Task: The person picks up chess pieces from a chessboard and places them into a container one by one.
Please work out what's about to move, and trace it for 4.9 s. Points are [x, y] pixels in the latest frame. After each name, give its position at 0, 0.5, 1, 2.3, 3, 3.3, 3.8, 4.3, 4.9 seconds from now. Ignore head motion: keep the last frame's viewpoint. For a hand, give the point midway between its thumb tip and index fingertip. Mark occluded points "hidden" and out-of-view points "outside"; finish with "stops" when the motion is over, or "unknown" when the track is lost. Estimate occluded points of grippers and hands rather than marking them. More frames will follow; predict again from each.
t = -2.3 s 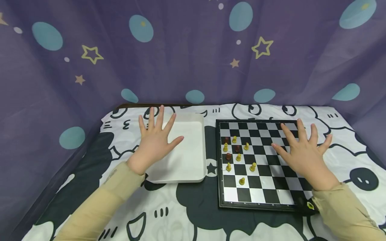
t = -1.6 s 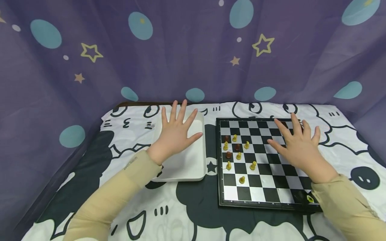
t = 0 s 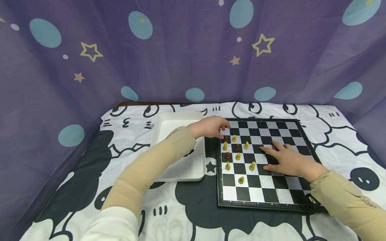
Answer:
dark red chess pawn: [226, 139] [226, 139] [226, 139] [226, 139] [225, 133] [221, 130] [209, 126] [197, 125] [193, 127]
left hand: [223, 133] [222, 137] [223, 140] [223, 138] [222, 133] [218, 130] [206, 127] [195, 126] [189, 128]

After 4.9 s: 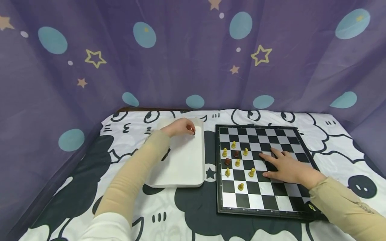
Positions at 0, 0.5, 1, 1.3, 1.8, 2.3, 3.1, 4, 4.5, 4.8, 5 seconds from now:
left hand: [190, 133] [190, 135] [191, 135] [190, 134] [190, 128] [194, 130] [208, 135] [224, 147] [223, 151] stops

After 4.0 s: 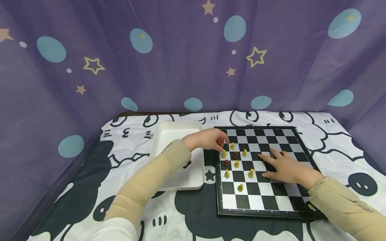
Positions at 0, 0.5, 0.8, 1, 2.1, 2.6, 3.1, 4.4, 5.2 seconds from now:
yellow chess pawn: [224, 154] [224, 154] [224, 154] [224, 154] [224, 154] [224, 153] [221, 152] [198, 143] [195, 144]
left hand: [222, 148] [222, 152] [222, 153] [222, 154] [221, 156] [221, 155] [218, 154] [194, 145] [192, 145]

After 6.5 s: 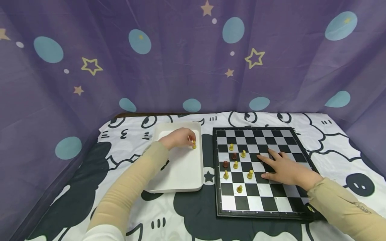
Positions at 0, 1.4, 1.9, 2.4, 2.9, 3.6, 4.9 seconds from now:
left hand: [190, 144] [202, 146] [211, 150] [220, 155] [223, 162] stops

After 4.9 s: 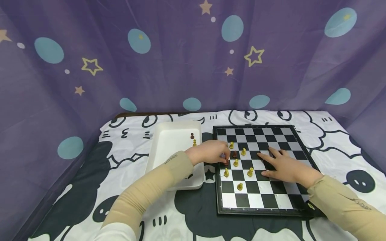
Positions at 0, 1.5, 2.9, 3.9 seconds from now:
dark red chess piece: [226, 161] [214, 149] [197, 152] [196, 154]
left hand: [222, 163] [209, 151] [193, 154] [193, 155]

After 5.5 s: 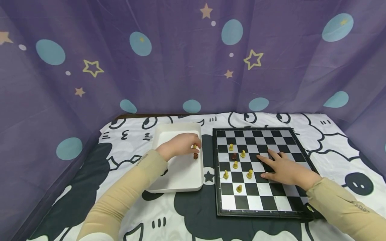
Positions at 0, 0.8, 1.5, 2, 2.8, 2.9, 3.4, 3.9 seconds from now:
left hand: [195, 151] [205, 154] [215, 160] [221, 168] [222, 174] stops

